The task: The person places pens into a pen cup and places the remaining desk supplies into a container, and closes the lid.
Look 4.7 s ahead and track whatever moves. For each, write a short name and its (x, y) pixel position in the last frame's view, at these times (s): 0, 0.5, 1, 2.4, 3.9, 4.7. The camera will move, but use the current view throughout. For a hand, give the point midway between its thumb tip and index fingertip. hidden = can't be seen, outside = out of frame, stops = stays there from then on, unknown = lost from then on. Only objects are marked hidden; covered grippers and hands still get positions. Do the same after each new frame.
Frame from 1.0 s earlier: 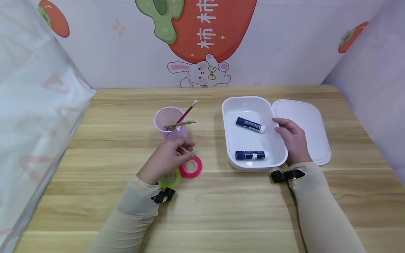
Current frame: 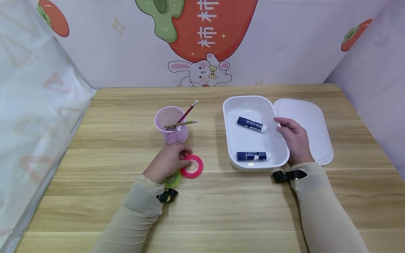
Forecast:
pink tape roll: (192, 167) (190, 165) (195, 165) (207, 160) (226, 150) (248, 152)
left hand: (191, 160) (190, 160) (193, 161) (198, 157) (216, 152) (237, 150)

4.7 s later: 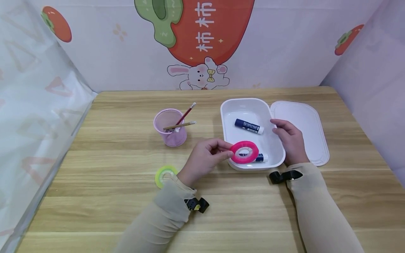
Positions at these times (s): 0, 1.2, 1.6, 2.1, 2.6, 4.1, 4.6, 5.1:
pink tape roll: (244, 152) (247, 162) (250, 164) stops
left hand: (234, 151) (241, 160) (240, 160) (233, 162) (211, 163) (161, 164) (162, 171) (162, 174)

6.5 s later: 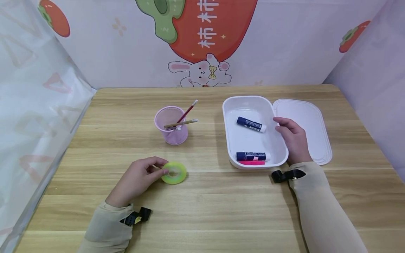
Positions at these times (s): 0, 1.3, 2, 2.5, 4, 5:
yellow-green tape roll: (173, 173) (198, 163) (215, 154) (223, 150) (245, 151) (253, 160)
left hand: (168, 170) (187, 165) (204, 157) (213, 153) (236, 153) (240, 149)

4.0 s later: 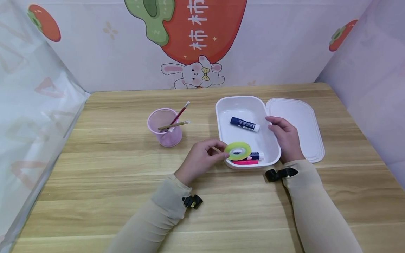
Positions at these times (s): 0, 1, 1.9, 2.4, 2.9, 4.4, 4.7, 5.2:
yellow-green tape roll: (237, 151) (246, 160) stops
left hand: (229, 153) (233, 149) (225, 140) stops
right hand: (269, 120) (269, 119) (269, 120) (269, 119) (279, 118) (310, 122) (314, 126) (318, 129)

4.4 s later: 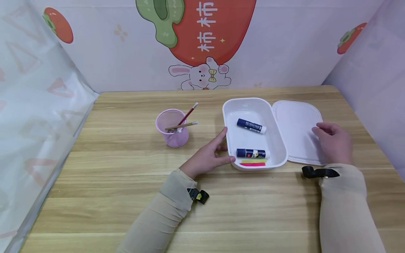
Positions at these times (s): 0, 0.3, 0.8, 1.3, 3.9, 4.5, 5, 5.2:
white container lid: (301, 131) (301, 131) (301, 131) (300, 131) hidden (289, 115) (280, 116) (276, 118)
right hand: (317, 125) (321, 128) (325, 132) (329, 140) unknown

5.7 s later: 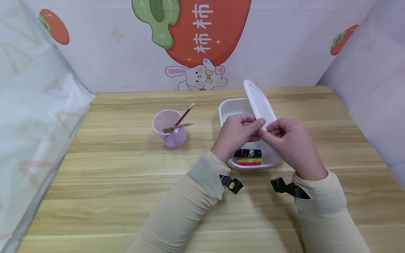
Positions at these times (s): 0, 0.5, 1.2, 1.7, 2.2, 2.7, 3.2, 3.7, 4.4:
white container lid: (265, 117) (269, 118) (265, 120) (258, 124) (251, 125) (251, 129) (251, 132) stops
left hand: (265, 122) (258, 123) (244, 126) (234, 128) (225, 125) (227, 129) (227, 133) stops
right hand: (265, 133) (259, 134) (296, 115) (285, 123) (278, 123) (275, 124) (274, 127) (273, 130) (273, 132)

